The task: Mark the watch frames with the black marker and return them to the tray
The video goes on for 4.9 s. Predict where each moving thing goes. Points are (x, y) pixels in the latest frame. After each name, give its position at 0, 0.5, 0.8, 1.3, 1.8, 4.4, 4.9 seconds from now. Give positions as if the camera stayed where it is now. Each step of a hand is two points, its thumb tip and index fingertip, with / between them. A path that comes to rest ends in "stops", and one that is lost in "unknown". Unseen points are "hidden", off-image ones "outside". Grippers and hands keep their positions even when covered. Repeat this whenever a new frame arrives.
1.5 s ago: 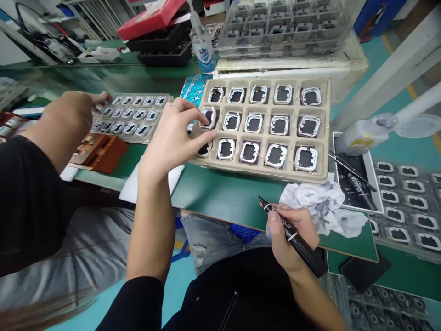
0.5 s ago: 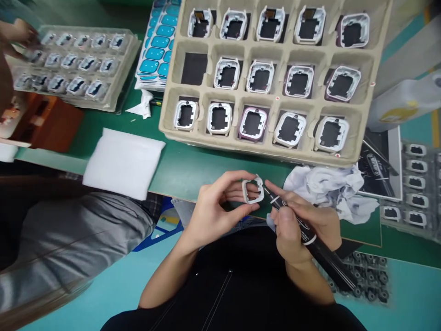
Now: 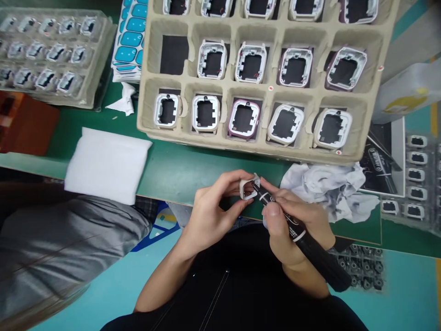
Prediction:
black marker: (301, 235) (300, 236) (302, 239) (299, 238) (304, 239) (312, 247) (308, 246)
white watch frame: (249, 188) (250, 187) (250, 189) (248, 189) (248, 190) hidden (169, 54)
white watch frame: (212, 61) (212, 61) (212, 61) (212, 61) (212, 61) (195, 59) (216, 188)
left hand: (255, 201)/(253, 179) (252, 199)/(256, 181) (247, 198)/(256, 184) (251, 200)/(255, 183) (254, 208)/(254, 175) (223, 91)/(199, 72) (229, 210)/(208, 158)
right hand: (262, 204)/(262, 224) (261, 204)/(262, 221) (265, 204)/(262, 217) (263, 204)/(264, 216) (268, 206)/(264, 223) (279, 215)/(283, 227) unknown

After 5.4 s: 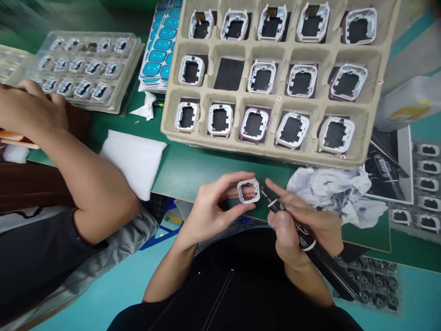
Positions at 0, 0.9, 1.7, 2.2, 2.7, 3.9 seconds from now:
black marker: (309, 243) (298, 234) (301, 232) (304, 234) (296, 233) (331, 238)
white watch frame: (249, 190) (252, 189) (252, 188) (252, 190) (253, 190) (253, 202)
left hand: (255, 207)/(255, 176) (255, 201)/(258, 179) (256, 200)/(257, 180) (265, 211)/(258, 179) (264, 207)/(258, 179) (266, 224)/(260, 178)
right hand: (269, 210)/(269, 217) (262, 203)/(264, 206) (260, 200)/(263, 207) (265, 203)/(268, 222) (262, 200)/(264, 202) (305, 204)/(310, 197)

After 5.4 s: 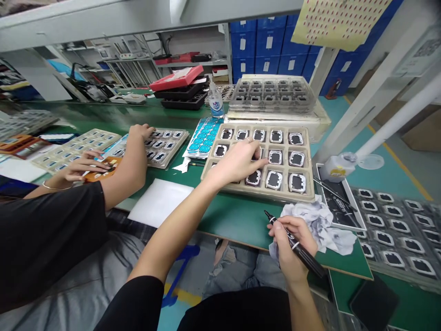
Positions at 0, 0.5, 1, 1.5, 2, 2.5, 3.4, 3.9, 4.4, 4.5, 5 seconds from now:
black marker: (294, 244) (296, 245) (301, 248) (288, 245) (285, 243) stops
white watch frame: (258, 153) (258, 151) (246, 212) (255, 218) (255, 220) stops
left hand: (266, 159)/(258, 162) (259, 156)/(266, 145) (252, 223)/(249, 201) (257, 229)/(258, 209) (257, 229)/(259, 212) (255, 228)/(260, 213) (255, 229)/(258, 213) (261, 233)/(258, 210) (259, 232)/(259, 212) stops
right hand: (275, 221)/(276, 222) (274, 220)/(278, 221) (283, 229)/(287, 228) (266, 227)/(266, 233) (262, 226)/(265, 222) (263, 226)/(266, 224) (264, 221)/(266, 225) stops

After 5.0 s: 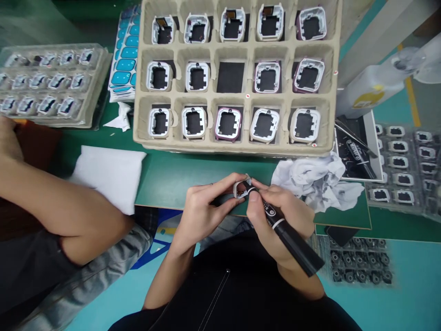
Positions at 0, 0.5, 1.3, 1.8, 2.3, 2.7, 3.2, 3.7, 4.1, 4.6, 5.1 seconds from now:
black marker: (281, 226) (290, 225) (297, 230) (291, 227) (288, 228) (289, 229) (294, 231) (288, 228) (284, 227) (285, 226) (283, 223)
white watch frame: (242, 188) (240, 189) (231, 187) (234, 157) (236, 78) stops
purple and white watch frame: (267, 76) (267, 76) (267, 76) (267, 76) (267, 76) (280, 72) (221, 179) (240, 190) stops
left hand: (244, 198)/(247, 177) (246, 206)/(244, 176) (232, 202)/(232, 174) (241, 196)/(236, 122) (254, 78)/(256, 69) (282, 100)/(263, 95) (235, 200)/(210, 157) (255, 207)/(238, 181) (252, 198)/(241, 182) stops
right hand: (251, 193)/(253, 202) (256, 200)/(260, 202) (265, 199)/(272, 203) (266, 200)/(269, 207) (265, 201)/(269, 209) (267, 201)/(269, 210) (268, 202)/(271, 208) (259, 203)/(264, 208) (256, 197)/(257, 204) (255, 195)/(255, 202) (252, 194)/(254, 202)

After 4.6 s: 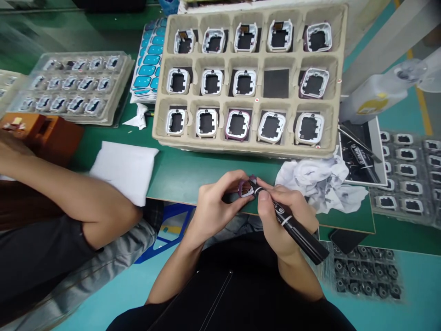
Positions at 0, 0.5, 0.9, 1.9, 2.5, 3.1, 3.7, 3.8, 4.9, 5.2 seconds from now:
black marker: (287, 222) (285, 219) (290, 223) (298, 224) (290, 223) (295, 224) (297, 228) (296, 228) (286, 223) (285, 222)
purple and white watch frame: (247, 187) (245, 186) (245, 188) (239, 184) (277, 84) stops
purple and white watch frame: (314, 84) (314, 84) (314, 84) (314, 84) (314, 84) (322, 76) (227, 176) (227, 176) (247, 187) (247, 187)
left hand: (255, 196)/(248, 181) (255, 199)/(245, 181) (260, 206)/(242, 178) (253, 200)/(237, 176) (287, 94)/(287, 73) (312, 93)/(312, 94) (235, 193)/(220, 155) (241, 196)/(226, 160) (250, 198)/(251, 178) (250, 198)/(251, 178)
right hand: (259, 192)/(260, 198) (257, 191)/(258, 198) (257, 197)/(262, 199) (272, 196)/(278, 200) (270, 195)/(272, 203) (273, 197)/(277, 200) (272, 199)/(279, 200) (271, 199)/(278, 201) (257, 196)/(260, 198) (256, 196)/(259, 198)

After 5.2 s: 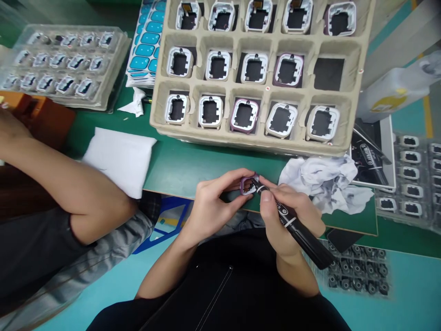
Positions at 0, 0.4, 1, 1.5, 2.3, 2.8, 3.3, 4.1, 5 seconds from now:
black marker: (291, 222) (290, 222) (298, 223) (294, 227) (294, 228) (296, 226) (309, 225) (306, 228) (303, 228)
purple and white watch frame: (249, 184) (249, 184) (249, 185) (245, 183) (245, 184) (247, 183) (248, 185) (367, 55) (362, 49)
white watch frame with ribbon cable: (188, 16) (188, 16) (188, 16) (188, 16) (188, 16) (188, 16) (188, 16) (188, 16) (210, 120)
left hand: (252, 195)/(255, 174) (249, 193)/(255, 174) (257, 200)/(253, 174) (254, 203)/(249, 173) (254, 204)/(248, 174) (254, 197)/(252, 172) (258, 208)/(251, 175) (325, 70)/(337, 38) (231, 137)/(201, 109)
right hand: (260, 193)/(264, 196) (260, 190)/(262, 198) (263, 194)/(268, 201) (256, 195)/(258, 203) (259, 198)/(262, 204) (263, 199)/(269, 200) (283, 201)/(289, 193) (281, 199)/(292, 192) (276, 203)/(287, 194)

